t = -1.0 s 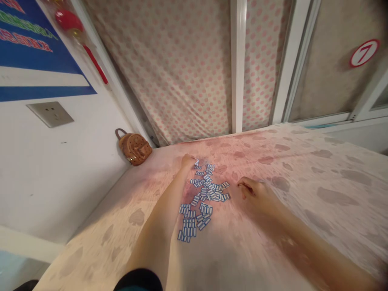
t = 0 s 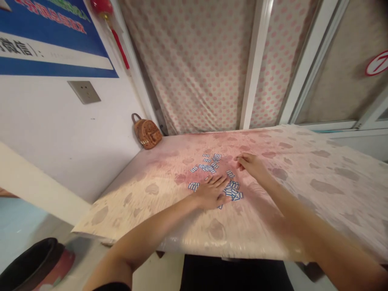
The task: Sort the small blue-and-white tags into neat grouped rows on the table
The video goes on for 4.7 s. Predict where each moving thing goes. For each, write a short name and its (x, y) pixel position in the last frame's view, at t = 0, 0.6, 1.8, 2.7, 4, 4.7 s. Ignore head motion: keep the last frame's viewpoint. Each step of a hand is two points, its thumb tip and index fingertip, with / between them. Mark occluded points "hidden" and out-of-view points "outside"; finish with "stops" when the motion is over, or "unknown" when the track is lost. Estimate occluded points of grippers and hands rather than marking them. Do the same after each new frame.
left hand: (232, 197)/(232, 179) (207, 189)/(206, 176) (237, 191)/(234, 178) (213, 160)/(211, 155) (234, 191)/(231, 178) (231, 183)/(226, 172)
right hand: (237, 159)/(236, 162) (238, 163)/(235, 165) (239, 164)/(235, 166) (238, 164)/(235, 168) stops

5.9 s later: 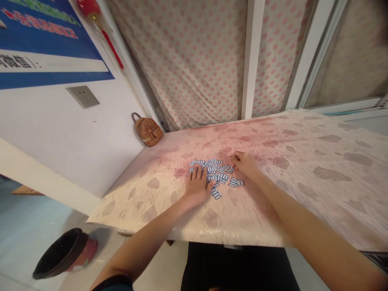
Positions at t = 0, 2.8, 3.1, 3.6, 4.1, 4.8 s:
pile of blue-and-white tags: (215, 174) (201, 173) stops
right hand: (234, 158)/(229, 160) (237, 157)/(236, 161) (224, 153)/(221, 155) (224, 161)/(221, 160) (221, 167)/(221, 164) (223, 162)/(220, 162)

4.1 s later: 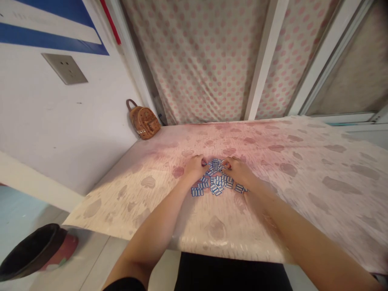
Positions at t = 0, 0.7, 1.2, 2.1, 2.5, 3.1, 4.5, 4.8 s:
left hand: (208, 167)/(207, 165) (211, 173)/(210, 172) (211, 172)/(213, 169) (217, 172)/(213, 167) (209, 167)/(211, 163) (216, 171)/(213, 164) (212, 160)/(216, 157) (214, 160)/(214, 163)
right hand: (224, 169)/(223, 165) (227, 163)/(223, 163) (220, 172)/(213, 166) (225, 165)/(217, 168) (229, 162)/(221, 162) (228, 161)/(221, 162) (222, 161)/(219, 160) (224, 161)/(220, 157)

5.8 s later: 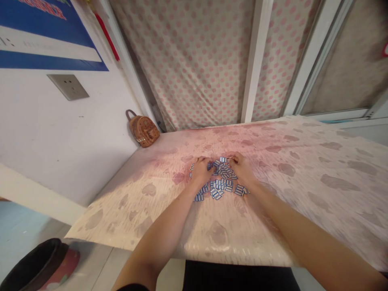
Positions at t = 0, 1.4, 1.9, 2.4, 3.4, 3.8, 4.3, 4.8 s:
right hand: (228, 160)/(226, 157) (227, 162)/(225, 163) (228, 162)/(227, 163) (229, 161)/(227, 163) (224, 160)/(225, 163) (222, 163)/(224, 166) stops

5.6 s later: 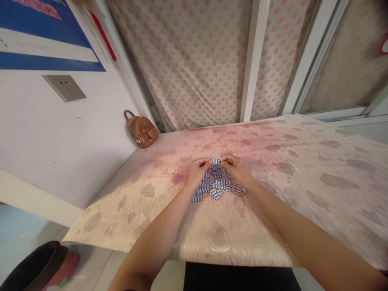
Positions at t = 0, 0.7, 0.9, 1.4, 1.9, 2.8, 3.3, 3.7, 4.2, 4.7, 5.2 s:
left hand: (213, 161)/(214, 163) (204, 159)/(206, 160) (205, 159)/(207, 160) (205, 159)/(207, 160) (206, 160)/(208, 161) (206, 160)/(208, 161) (205, 160)/(207, 161) (206, 161)/(208, 162) (206, 161)/(208, 162) (207, 161)/(210, 162) (211, 161)/(213, 162)
right hand: (221, 163)/(221, 165) (222, 173)/(220, 170) (222, 174)/(221, 171) (222, 174)/(222, 170) (222, 175)/(220, 171) (222, 175)/(220, 172) (231, 162)/(227, 158) (230, 159)/(228, 156) (229, 162)/(223, 159) (225, 158)/(228, 160) (222, 162)/(224, 165)

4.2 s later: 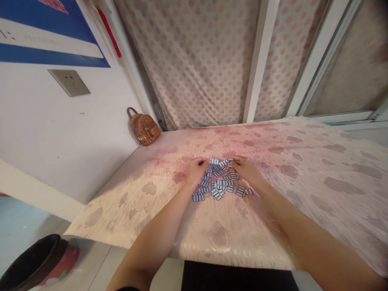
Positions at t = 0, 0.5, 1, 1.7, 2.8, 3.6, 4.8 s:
left hand: (208, 160)/(210, 161) (209, 161)/(212, 162) (214, 160)/(216, 162) stops
right hand: (232, 162)/(225, 159) (228, 158)/(231, 161) (224, 162)/(227, 165) (224, 163)/(225, 166) (223, 160)/(224, 166) (230, 179)/(226, 177) (226, 163)/(229, 166)

